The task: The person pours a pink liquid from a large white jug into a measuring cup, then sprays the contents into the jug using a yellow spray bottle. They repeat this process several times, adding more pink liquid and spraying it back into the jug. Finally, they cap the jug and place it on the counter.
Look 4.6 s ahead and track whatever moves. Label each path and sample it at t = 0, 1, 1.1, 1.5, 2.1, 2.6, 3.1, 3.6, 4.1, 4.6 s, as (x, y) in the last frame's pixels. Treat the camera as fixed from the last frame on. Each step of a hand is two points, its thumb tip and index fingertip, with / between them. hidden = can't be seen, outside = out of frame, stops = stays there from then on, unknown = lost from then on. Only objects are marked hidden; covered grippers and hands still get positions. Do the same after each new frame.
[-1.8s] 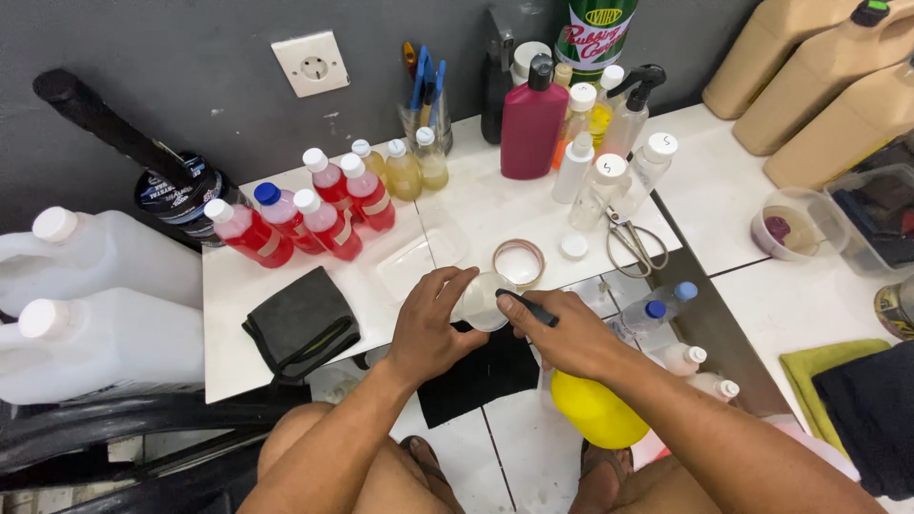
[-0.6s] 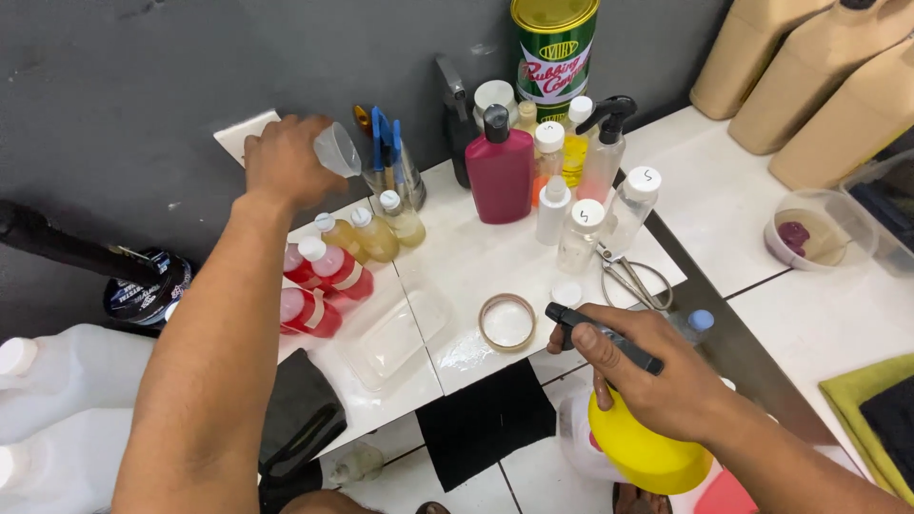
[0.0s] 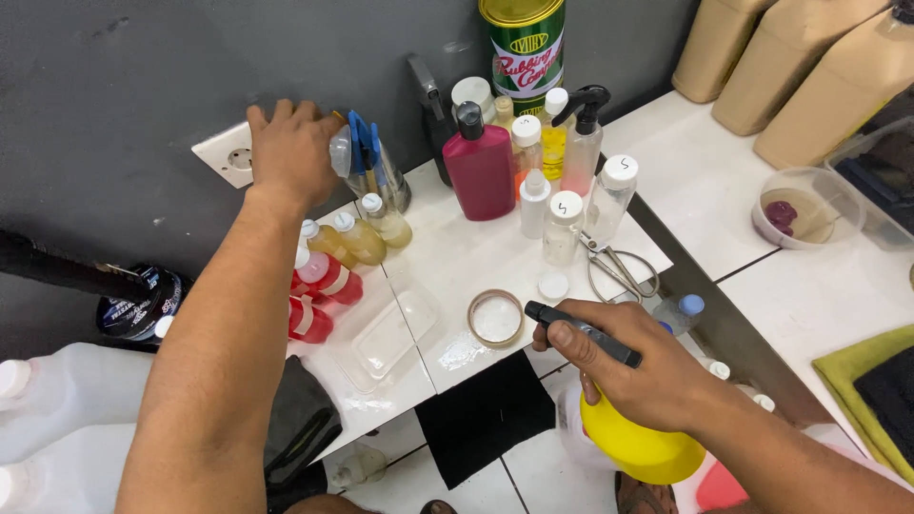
clear plastic measuring cup: (340, 151) (423, 376) (437, 373) (587, 337) (771, 292) (751, 301) (474, 269) (468, 251) (468, 251) (453, 260)
yellow spray bottle: (640, 430) (614, 480) (623, 485) (761, 401) (851, 313) (832, 295) (814, 304) stops
left hand: (321, 161)/(342, 127) (438, 397)/(395, 354) (462, 409)/(405, 346) (613, 382)/(562, 293) (787, 322)/(756, 265) (769, 341)/(733, 276) (498, 298)/(453, 249) (474, 286)/(421, 238) (415, 356)/(416, 346) (415, 372)/(420, 355)
right hand: (552, 326)/(533, 348) (576, 361)/(532, 371) (588, 358)/(537, 378) (753, 270)/(727, 268) (904, 233)/(886, 224) (853, 248)/outside (875, 311)/(886, 287) (532, 368)/(532, 335) (479, 296)/(485, 270) (435, 275)/(477, 257)

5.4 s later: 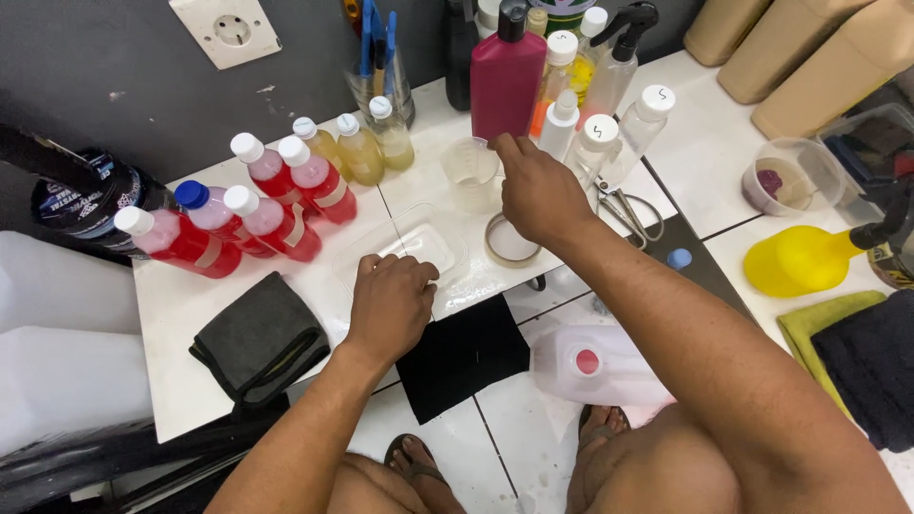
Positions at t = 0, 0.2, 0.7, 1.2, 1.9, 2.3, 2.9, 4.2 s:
white screw cap: (574, 218) (574, 218) (574, 218) (574, 218) (573, 220) (612, 223) (568, 237) (568, 237)
left hand: (428, 287)/(433, 280) (444, 288)/(436, 273) (681, 388)/(678, 360) (577, 339)/(568, 321) (523, 386)/(518, 341) (460, 374)/(461, 346) (499, 402)/(501, 377) (533, 475)/(539, 466)
right hand: (513, 182)/(500, 156) (526, 195)/(516, 169) (804, 427)/(782, 422) (674, 310)/(668, 307) (568, 239)/(564, 210) (602, 246)/(610, 213) (612, 384)/(607, 357) (617, 364)/(624, 341)

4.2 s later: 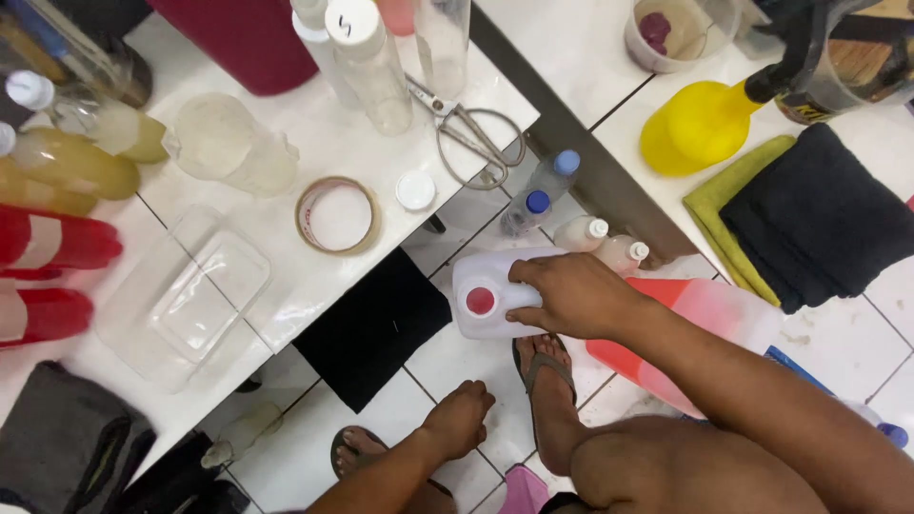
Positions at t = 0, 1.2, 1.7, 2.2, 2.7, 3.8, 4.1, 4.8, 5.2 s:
white jug with black label: (508, 291) (503, 303) (511, 308) (516, 298) (514, 309) (494, 307) (490, 300) (566, 347) (819, 6)
white screw cap: (416, 190) (416, 190) (416, 190) (449, 251) (482, 313) (481, 306) (476, 295) (497, 299) hidden
left hand: (477, 427)/(482, 416) (482, 309)/(484, 292) (468, 295)/(454, 272) (505, 359)/(455, 268) (510, 357)/(462, 267) (515, 350)/(468, 267) (512, 351)/(463, 264) (551, 410)/(479, 282) outside
right hand: (513, 320)/(519, 286) (502, 308)/(510, 287) (475, 306)/(519, 310) (422, 230)/(386, 177) (496, 335)/(468, 307) (492, 332)/(484, 296) (485, 328)/(485, 280) (599, 360)/(591, 294) outside

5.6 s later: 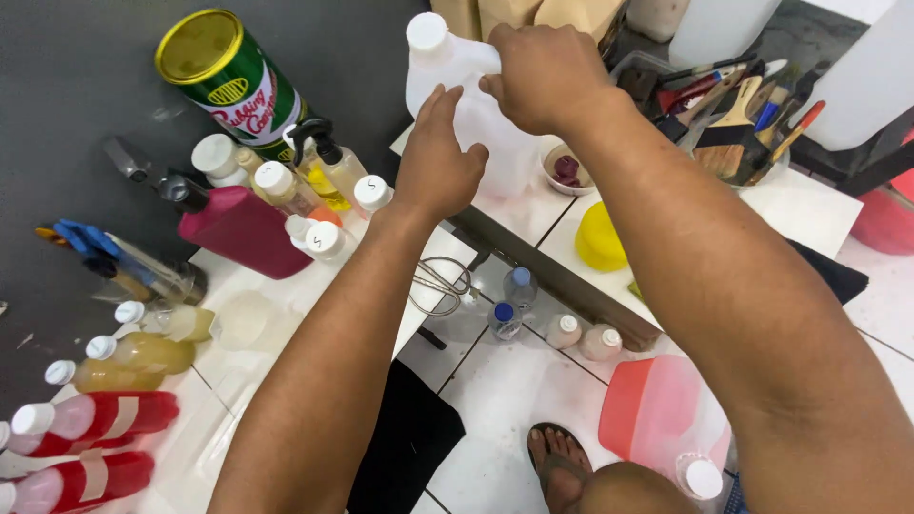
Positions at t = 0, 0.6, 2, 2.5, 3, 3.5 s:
white jug with black label: (478, 117) (476, 81) (444, 74) (439, 69) (457, 62) (446, 45)
white screw cap: (427, 33) (431, 10) outside outside (490, 2) outside
left hand: (473, 150)/(458, 93) (467, 158)/(465, 99) (429, 58)/(362, 35) (444, 60)/(371, 79) (459, 81)/(404, 69) (483, 95)/(428, 87)
right hand: (487, 81)/(509, 51) (484, 155)/(549, 74) (433, 195)/(429, 192) (458, 63)/(486, 28) (463, 87)/(517, 20) (467, 83)/(505, 40)

